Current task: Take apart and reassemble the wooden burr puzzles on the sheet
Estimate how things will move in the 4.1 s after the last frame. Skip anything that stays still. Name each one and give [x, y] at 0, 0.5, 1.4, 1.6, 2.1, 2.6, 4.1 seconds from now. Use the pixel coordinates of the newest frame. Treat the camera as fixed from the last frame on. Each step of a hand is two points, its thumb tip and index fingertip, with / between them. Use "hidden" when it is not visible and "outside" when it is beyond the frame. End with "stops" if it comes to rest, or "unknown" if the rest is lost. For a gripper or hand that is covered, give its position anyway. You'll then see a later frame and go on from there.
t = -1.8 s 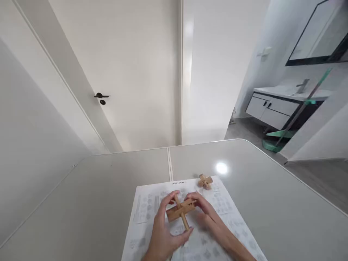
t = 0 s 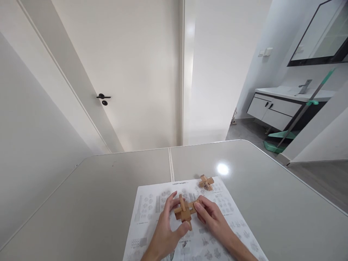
flat slotted wooden puzzle piece: [185, 215] [164, 194] [157, 195] stops
flat wooden puzzle piece with central slot: [183, 205] [182, 219] [189, 208] [186, 211] [184, 215] [180, 215] [172, 207]
flat wooden puzzle piece with side notch: [190, 208] [186, 216] [190, 207] [188, 208] [187, 212] [187, 209] [189, 198]
left hand: [187, 221]/[176, 192] [165, 197]/[161, 186] [178, 218]/[173, 188] [185, 231]/[177, 192] [185, 228]/[181, 198] [181, 231]/[177, 197] [174, 216]/[170, 193]
right hand: [195, 202]/[204, 216] [192, 208]/[203, 219] [199, 197]/[205, 212] [196, 200]/[203, 214] [193, 203]/[202, 216] [195, 200]/[203, 214] [197, 198]/[195, 198]

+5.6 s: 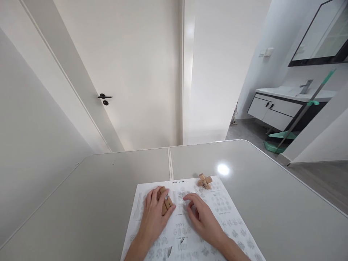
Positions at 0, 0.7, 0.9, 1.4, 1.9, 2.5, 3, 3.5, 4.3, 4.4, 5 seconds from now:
flat wooden puzzle piece with central slot: [164, 206] [152, 202] stops
flat wooden puzzle piece with side notch: [169, 202] [157, 195] stops
notched wooden burr block: [204, 181] [204, 181] [204, 181] [204, 181] [195, 184] [181, 208] [181, 214] [181, 213] [184, 211] [183, 211] [186, 215]
notched wooden burr block: [200, 183] [200, 183] [200, 183] [201, 183] [192, 185] [175, 205] [176, 212] [175, 211] [178, 212] [178, 212] [182, 218]
notched wooden burr key block: [209, 180] [209, 180] [209, 180] [208, 179] [198, 181] [184, 206] [188, 212] [187, 211] [189, 207] stops
left hand: [172, 205]/[170, 192] [180, 220]/[176, 235] [183, 222]/[178, 236] [184, 221]/[179, 235] [184, 220]/[179, 233] [184, 217]/[177, 193] [188, 231]/[183, 200] [190, 229]/[183, 199] [190, 223]/[180, 200] [190, 223]/[180, 200] [193, 228]/[182, 205]
right hand: [189, 207]/[183, 202] [197, 193]/[195, 197] [198, 192]/[194, 188] [199, 192]/[201, 178] [200, 191]/[199, 190] [190, 208]/[188, 216] [186, 220]/[183, 226] [185, 219]/[182, 220] [188, 213]/[187, 212] [186, 216]/[184, 210] [188, 226]/[182, 203]

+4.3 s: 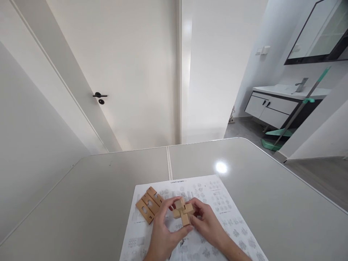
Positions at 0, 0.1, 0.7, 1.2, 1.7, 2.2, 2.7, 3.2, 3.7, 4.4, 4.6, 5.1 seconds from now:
notched wooden burr block: [183, 212] [183, 213] [186, 216] [177, 208] [179, 208] [179, 208] [190, 206] [184, 209] hidden hidden hidden hidden
notched wooden burr block: [177, 213] [177, 214] [182, 220] [172, 209] [174, 210] [172, 208] [169, 210] [171, 212] [173, 211] [183, 207] [186, 215] [187, 215]
notched wooden burr key block: [189, 208] [188, 208] [189, 210] [183, 209] [185, 208] [185, 208] [176, 211] [175, 208] [182, 213] [187, 207] [189, 208] [189, 209]
left hand: [190, 225]/[180, 201] [190, 225]/[179, 201] [193, 230]/[182, 206] [174, 205]/[175, 194] [184, 219]/[178, 198] [184, 217]/[178, 199] [172, 204]/[178, 200] [166, 199]/[175, 197] [179, 211]/[183, 200] [186, 220]/[197, 211] [186, 221]/[198, 215] [189, 225]/[196, 225]
right hand: [187, 215]/[186, 213] [186, 218]/[183, 211] [188, 228]/[182, 204] [183, 220]/[183, 206] [192, 212]/[186, 207] [187, 219]/[183, 203] [185, 218]/[187, 195] [184, 226]/[184, 200] [188, 214]/[186, 215] [192, 201]/[196, 212] [192, 199]/[198, 213] [191, 202]/[195, 214]

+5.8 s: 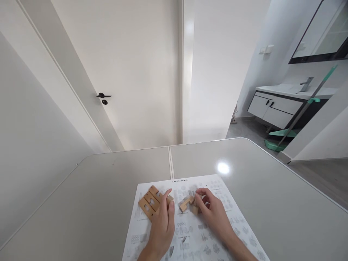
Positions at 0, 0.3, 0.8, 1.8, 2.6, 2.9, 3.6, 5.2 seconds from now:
notched wooden burr block: [185, 204] [185, 204] [186, 207] [181, 210] [165, 210] [160, 209] stops
notched wooden burr block: [170, 199] [175, 197] [181, 204] [176, 215] [160, 216] [155, 216] stops
notched wooden burr key block: [195, 208] [194, 207] [192, 205] [186, 209] [167, 200] stops
left hand: [172, 202]/[171, 190] [172, 210]/[176, 189] [178, 211]/[182, 194] [187, 221]/[184, 198] [165, 210]/[168, 190] [151, 195]/[148, 186] [128, 253]/[127, 236] unknown
right hand: [196, 194]/[196, 196] [195, 195]/[193, 193] [192, 201]/[188, 195] [191, 205]/[184, 200] [190, 208]/[184, 202] [190, 208]/[184, 204] [236, 255]/[229, 254] unknown

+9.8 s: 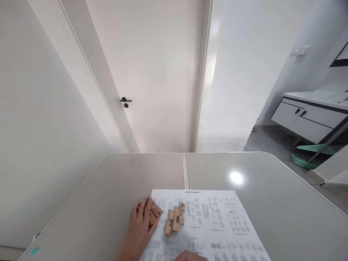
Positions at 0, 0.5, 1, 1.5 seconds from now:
flat slotted wooden puzzle piece: [152, 218] [141, 244] [131, 255] [127, 260]
flat wooden puzzle piece with central slot: [155, 213] [144, 236] [137, 246] [134, 246]
flat wooden puzzle piece with side notch: [158, 210] [147, 227] [142, 223] [153, 246]
left hand: [155, 217]/[153, 199] [144, 239]/[141, 219] [139, 246]/[137, 224] [133, 252]/[129, 229]

